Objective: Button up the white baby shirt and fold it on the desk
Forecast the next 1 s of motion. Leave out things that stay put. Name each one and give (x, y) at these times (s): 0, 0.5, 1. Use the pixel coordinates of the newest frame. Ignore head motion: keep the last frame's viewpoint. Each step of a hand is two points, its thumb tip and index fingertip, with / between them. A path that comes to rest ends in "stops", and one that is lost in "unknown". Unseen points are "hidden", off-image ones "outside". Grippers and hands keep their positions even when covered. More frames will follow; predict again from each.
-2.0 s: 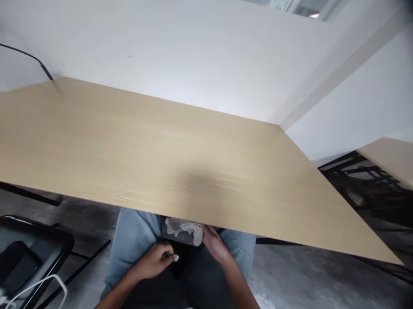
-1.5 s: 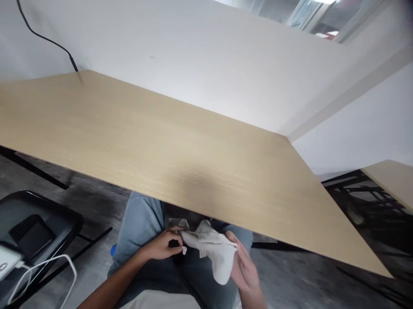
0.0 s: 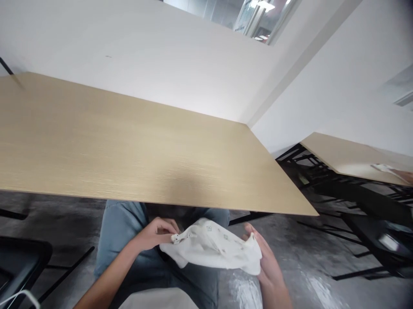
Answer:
white patterned baby shirt: (213, 246) (164, 282) (185, 253)
small white earbud: hidden (185, 263) (161, 256)
left hand: (178, 238)/(179, 240) (187, 265)/(188, 266) (160, 249)/(164, 255)
right hand: (250, 231)/(247, 235) (179, 251)/(176, 237) (200, 242)/(212, 250)

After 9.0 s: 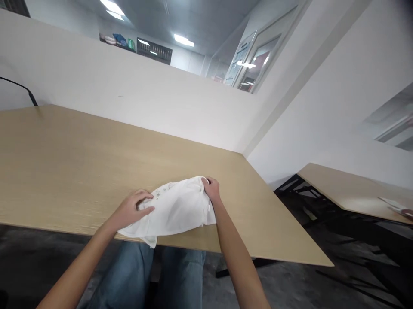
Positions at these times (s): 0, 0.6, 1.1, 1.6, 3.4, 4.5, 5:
white patterned baby shirt: (176, 208) (177, 212) (175, 215) (168, 214) (172, 239) (178, 192) (182, 192)
left hand: (154, 207)/(154, 200) (139, 202)/(149, 198) (138, 204)/(140, 206) (134, 194)/(139, 195) (92, 175)/(96, 187) (148, 164)/(146, 167) (170, 154)/(167, 158)
right hand: (204, 179)/(203, 183) (208, 178)/(208, 184) (213, 177)/(214, 184) (209, 187)/(210, 191) (269, 226)/(268, 230) (211, 179)/(211, 183) (217, 174)/(216, 177)

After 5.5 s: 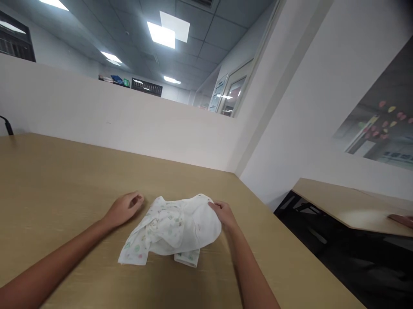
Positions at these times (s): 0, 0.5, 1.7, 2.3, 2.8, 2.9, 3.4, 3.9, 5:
white patterned baby shirt: (174, 227) (168, 230) (172, 215) (169, 214) (168, 217) (167, 218) (167, 212) (164, 213) (162, 218)
left hand: (145, 197)/(141, 202) (147, 211)/(140, 211) (126, 203)/(128, 201) (139, 207)/(136, 207) (138, 203)/(136, 204) (139, 202)/(137, 203) (136, 200)/(137, 197) stops
right hand: (208, 202)/(209, 208) (202, 207)/(200, 212) (196, 222)/(200, 223) (199, 222)/(202, 222) (208, 209)/(207, 204) (204, 207)/(203, 206) (202, 203)/(201, 202) (162, 245)/(159, 250) (156, 243)/(153, 238)

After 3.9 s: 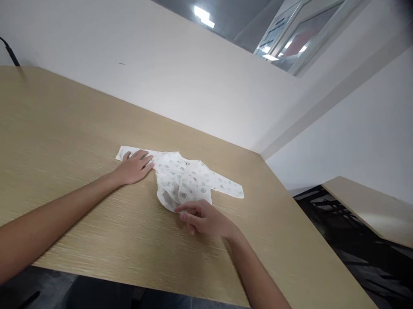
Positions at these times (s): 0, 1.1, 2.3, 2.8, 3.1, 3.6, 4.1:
white patterned baby shirt: (183, 182) (180, 187) (177, 191) (177, 190) (176, 190) (178, 189) (182, 188)
left hand: (153, 163)/(154, 159) (153, 163)/(154, 160) (150, 161)/(149, 159) (150, 161)/(149, 158) (150, 162)/(149, 158) (152, 165)/(152, 158) (170, 178)/(171, 167)
right hand: (180, 217)/(175, 219) (173, 213)/(170, 207) (193, 189)/(193, 193) (182, 214)/(189, 217) (195, 210)/(197, 214) (211, 184)/(214, 176) (198, 181)/(200, 170)

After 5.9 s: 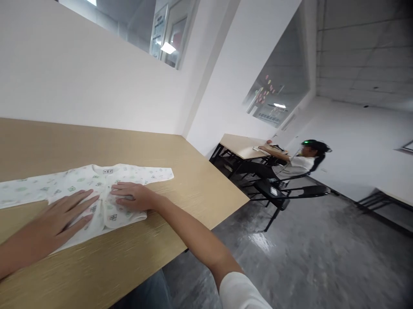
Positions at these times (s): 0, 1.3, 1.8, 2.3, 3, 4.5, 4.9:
white patterned baby shirt: (100, 199) (98, 205) (95, 207) (94, 207) (91, 210) (88, 207) (88, 207)
left hand: (86, 218)/(97, 197) (72, 205)/(80, 207) (75, 209)/(83, 216) (78, 212)/(86, 221) (80, 213)/(88, 224) (88, 222)/(88, 230) (87, 222)/(81, 234)
right hand: (115, 202)/(109, 194) (119, 195)/(114, 188) (109, 203)/(113, 210) (107, 203)/(116, 203) (107, 198)/(119, 199) (91, 224)/(91, 222) (89, 226)/(92, 224)

